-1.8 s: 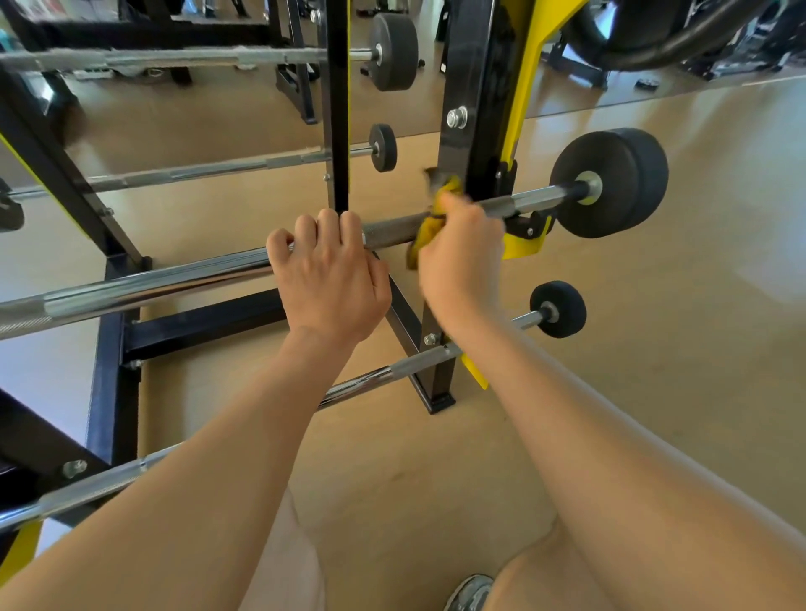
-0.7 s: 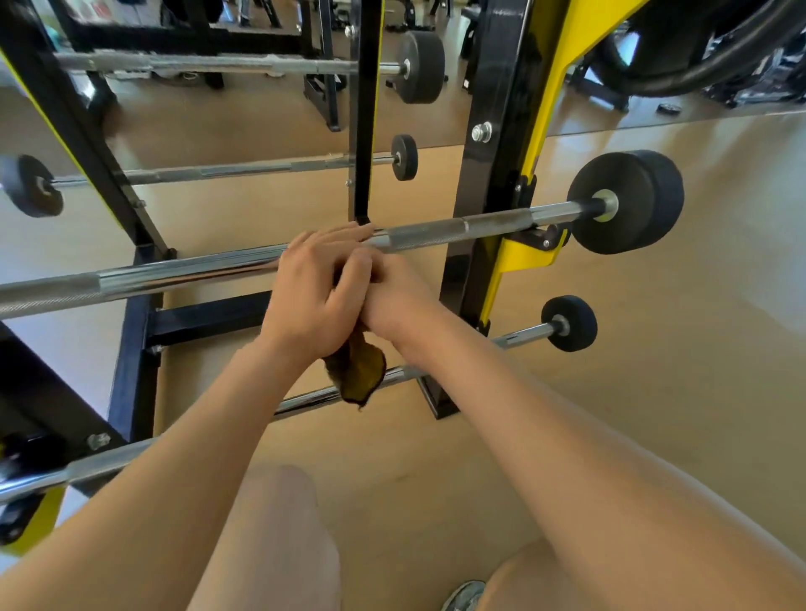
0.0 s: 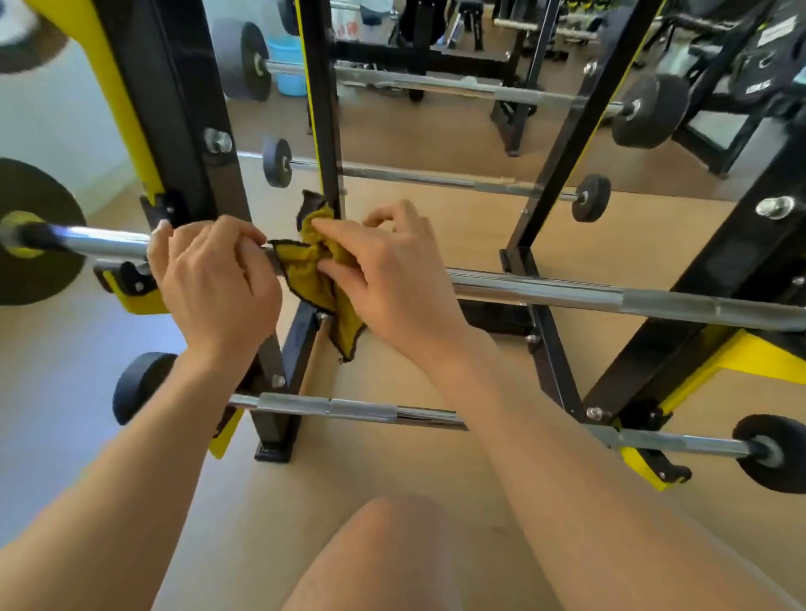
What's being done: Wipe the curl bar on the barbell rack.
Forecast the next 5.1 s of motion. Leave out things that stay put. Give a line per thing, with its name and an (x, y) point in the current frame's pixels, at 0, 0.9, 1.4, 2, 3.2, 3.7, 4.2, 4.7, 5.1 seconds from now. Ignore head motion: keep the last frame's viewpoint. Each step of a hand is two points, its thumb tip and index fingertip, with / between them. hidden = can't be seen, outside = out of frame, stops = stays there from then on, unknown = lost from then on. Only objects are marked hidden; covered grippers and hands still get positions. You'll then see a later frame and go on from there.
yellow and grey cleaning cloth: (321, 271) (280, 261) (264, 264) (244, 268) (284, 260) (333, 385) (313, 412) (314, 417) (271, 421)
left hand: (236, 239)/(257, 249) (237, 222)/(249, 266) (188, 202)/(214, 218) (169, 212)/(193, 236) (274, 337)/(296, 348) (327, 339)/(343, 349) (297, 362)/(309, 371) (265, 376)/(258, 381) (218, 425)/(200, 405)
right hand: (327, 261)/(325, 221) (283, 279)/(298, 247) (232, 262)/(232, 245) (268, 264)/(270, 244) (298, 282)/(285, 232) (331, 429)/(319, 359) (319, 359)/(320, 377) (315, 376)/(325, 364) (265, 410)/(278, 383)

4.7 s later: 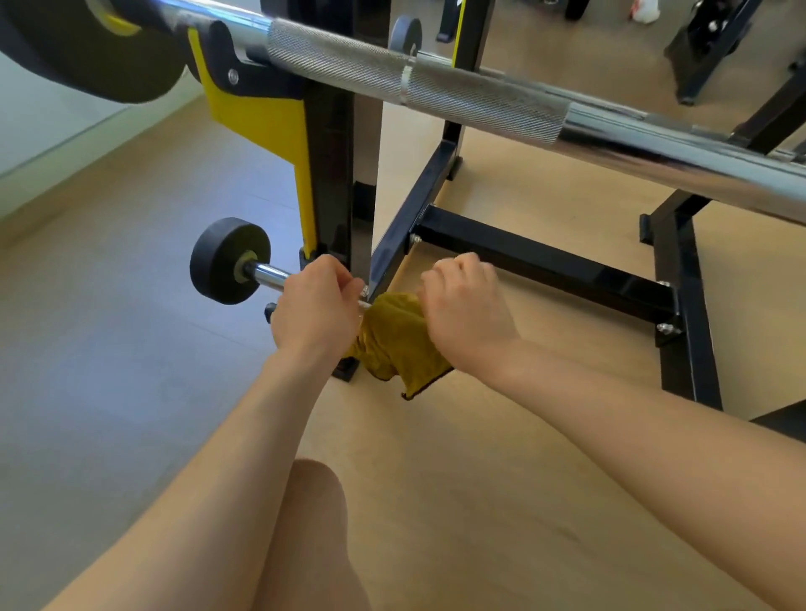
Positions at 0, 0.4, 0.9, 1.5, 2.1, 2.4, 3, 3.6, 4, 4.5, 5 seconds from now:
yellow and grey cleaning cloth: (401, 340) (348, 331) (404, 369) (377, 329) (216, 277) (236, 261) (242, 274) (312, 303) (414, 370) (595, 417) (492, 378)
left hand: (357, 275)/(347, 278) (293, 317)/(279, 288) (382, 309)/(402, 293) (315, 271)/(327, 260) (196, 297)/(227, 278) (203, 293)/(236, 294) (185, 308)/(220, 316) (250, 280)/(272, 273) (444, 281)/(463, 297) (511, 321)/(510, 347) (491, 306)/(491, 329)
right hand: (414, 291)/(427, 282) (345, 317)/(364, 292) (409, 343)/(398, 333) (384, 321)/(409, 325) (226, 261)/(234, 254) (254, 278)/(255, 259) (256, 282)/(271, 276) (340, 322)/(335, 307) (438, 358)/(437, 361) (642, 448)/(618, 419) (479, 379)/(488, 367)

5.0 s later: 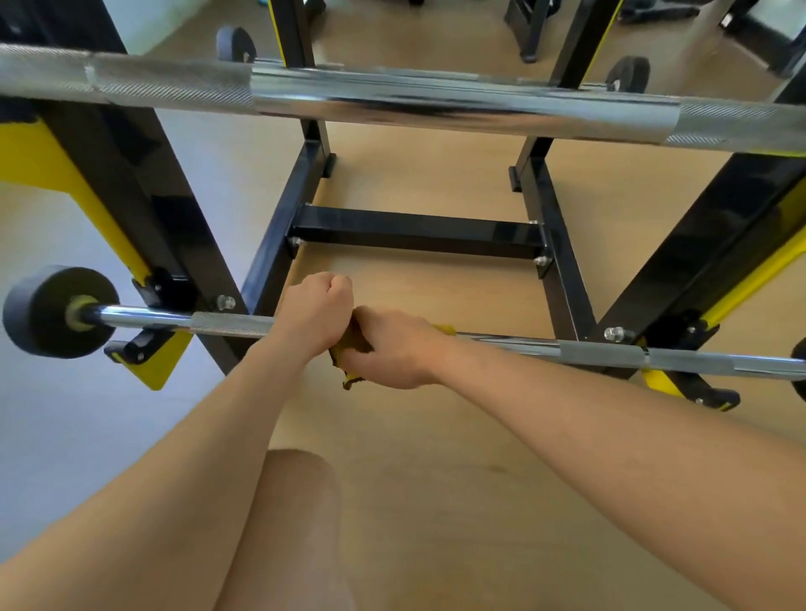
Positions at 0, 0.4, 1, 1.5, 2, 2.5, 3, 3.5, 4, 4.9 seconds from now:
yellow and grey cleaning cloth: (353, 346) (438, 333) (442, 344) (477, 354) (416, 370) (634, 361) (754, 351) (773, 357) (742, 360) (762, 367)
left hand: (335, 280)/(347, 302) (353, 274)/(360, 302) (406, 268)/(418, 289) (376, 260)/(391, 279) (420, 255)/(444, 273) (611, 367)/(614, 338) (664, 377)/(657, 363) (663, 378)/(656, 362) (667, 383)/(660, 360) (676, 376)/(665, 364)
right hand: (335, 351)/(351, 338) (378, 345)/(363, 329) (453, 356)/(452, 341) (480, 353)/(486, 339) (409, 345)/(417, 348) (653, 372)/(626, 363) (706, 338)/(716, 345) (741, 359)/(799, 356) (756, 359)/(749, 354) (775, 356)/(767, 360)

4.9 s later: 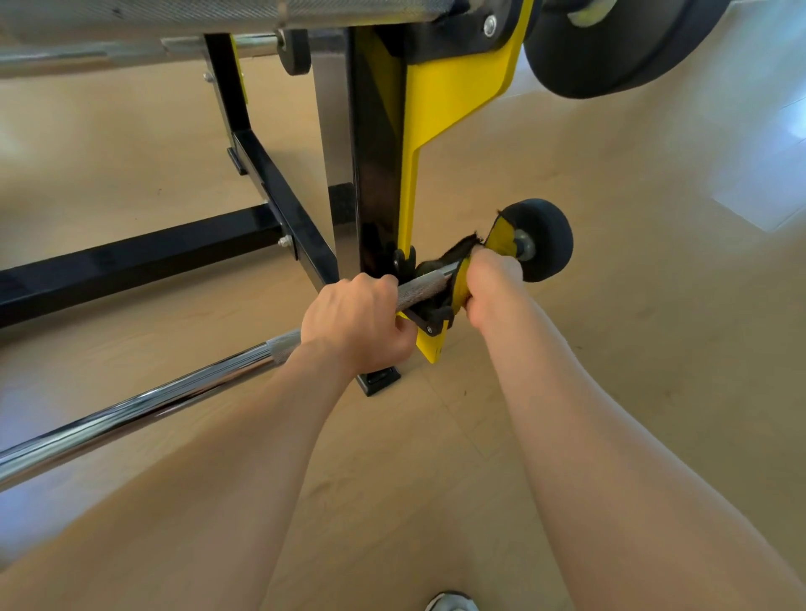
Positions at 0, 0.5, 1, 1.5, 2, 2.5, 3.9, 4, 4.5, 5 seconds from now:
yellow and grey cleaning cloth: (469, 267) (423, 257) (355, 296) (305, 329) (275, 347) (350, 357) (407, 276) (371, 296) (339, 314) (376, 289)
left hand: (402, 314)/(391, 306) (333, 341)/(333, 307) (270, 361)/(256, 357) (284, 366)/(272, 330) (256, 306)/(267, 335) (275, 307)/(290, 333) (294, 322)/(282, 333) (290, 320)/(281, 331) (293, 316)/(270, 343) (292, 317)/(275, 337)
right hand: (470, 254)/(472, 258) (396, 282)/(422, 265) (368, 314)/(374, 288) (282, 365)/(273, 347) (301, 367)/(284, 348) (364, 386)/(387, 338) (409, 290)/(412, 287) (361, 308)/(363, 301) (334, 323)/(341, 322) (365, 303)/(374, 304)

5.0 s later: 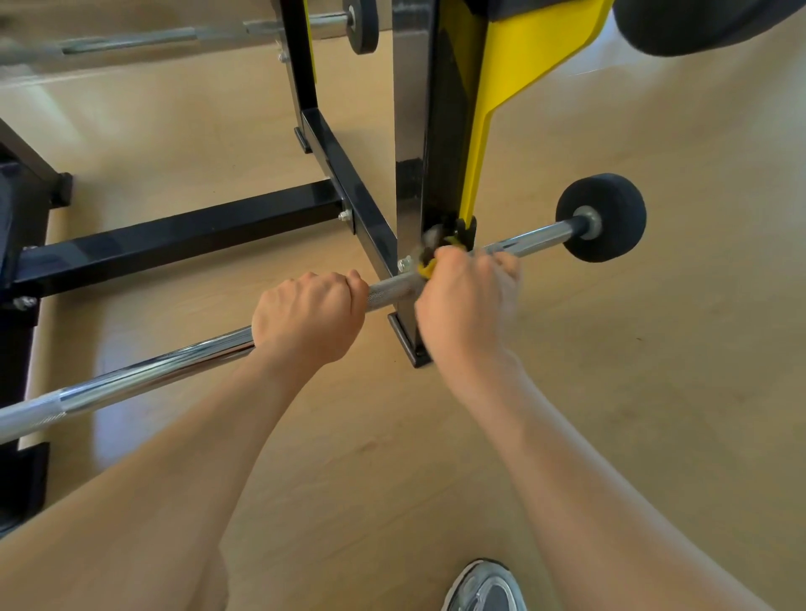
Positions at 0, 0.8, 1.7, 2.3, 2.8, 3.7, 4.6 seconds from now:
yellow and grey cleaning cloth: (437, 254) (285, 291) (36, 426) outside outside outside outside
left hand: (356, 278)/(338, 296) (262, 262)/(243, 272) outside outside outside outside outside
right hand: (426, 267)/(434, 269) (316, 248)/(326, 223) (25, 406)/(87, 392) outside outside outside outside

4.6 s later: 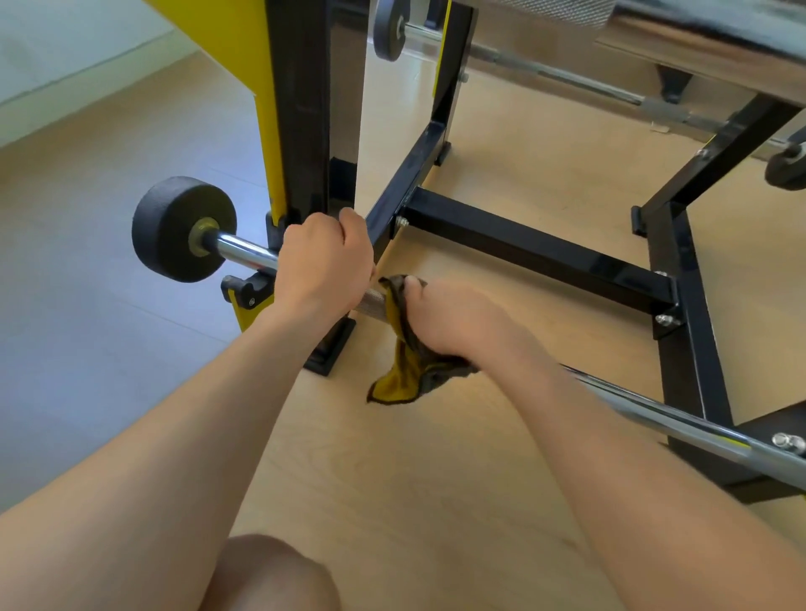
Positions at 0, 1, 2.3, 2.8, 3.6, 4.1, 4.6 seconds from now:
yellow and grey cleaning cloth: (409, 350) (387, 337) (461, 327) hidden hidden hidden hidden
left hand: (346, 209)/(351, 249) (348, 212)/(374, 258) (429, 312)/(458, 279) unknown
right hand: (396, 278)/(414, 304) (383, 303)/(399, 307) (480, 318)/(465, 328) unknown

